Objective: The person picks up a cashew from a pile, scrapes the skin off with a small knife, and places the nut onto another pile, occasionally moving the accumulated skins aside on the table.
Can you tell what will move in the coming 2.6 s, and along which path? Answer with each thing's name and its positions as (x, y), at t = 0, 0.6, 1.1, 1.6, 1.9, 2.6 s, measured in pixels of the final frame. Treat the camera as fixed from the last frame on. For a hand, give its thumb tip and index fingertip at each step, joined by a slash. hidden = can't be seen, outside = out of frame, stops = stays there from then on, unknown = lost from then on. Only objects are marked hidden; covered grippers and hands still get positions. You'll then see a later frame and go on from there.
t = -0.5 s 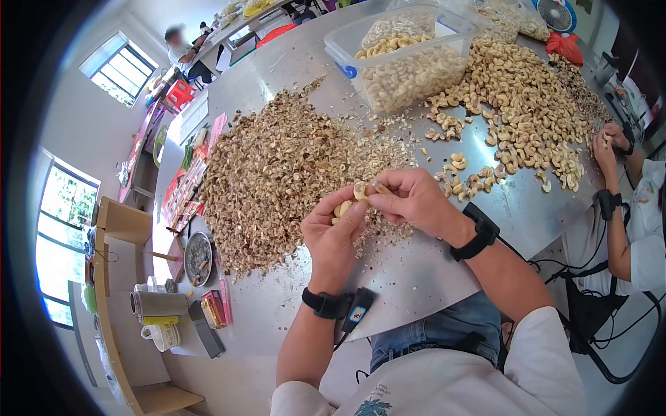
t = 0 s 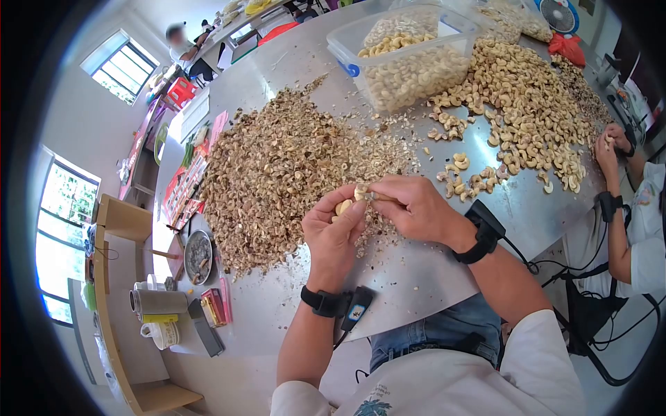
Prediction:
small knife: (381, 197) (382, 188) (386, 196) (394, 195) stops
left hand: (359, 202)/(355, 186) (359, 205)/(356, 188) (364, 207)/(353, 190) (369, 214)/(353, 187) stops
right hand: (378, 205)/(371, 191) (380, 193)/(377, 185) (382, 207)/(386, 199) stops

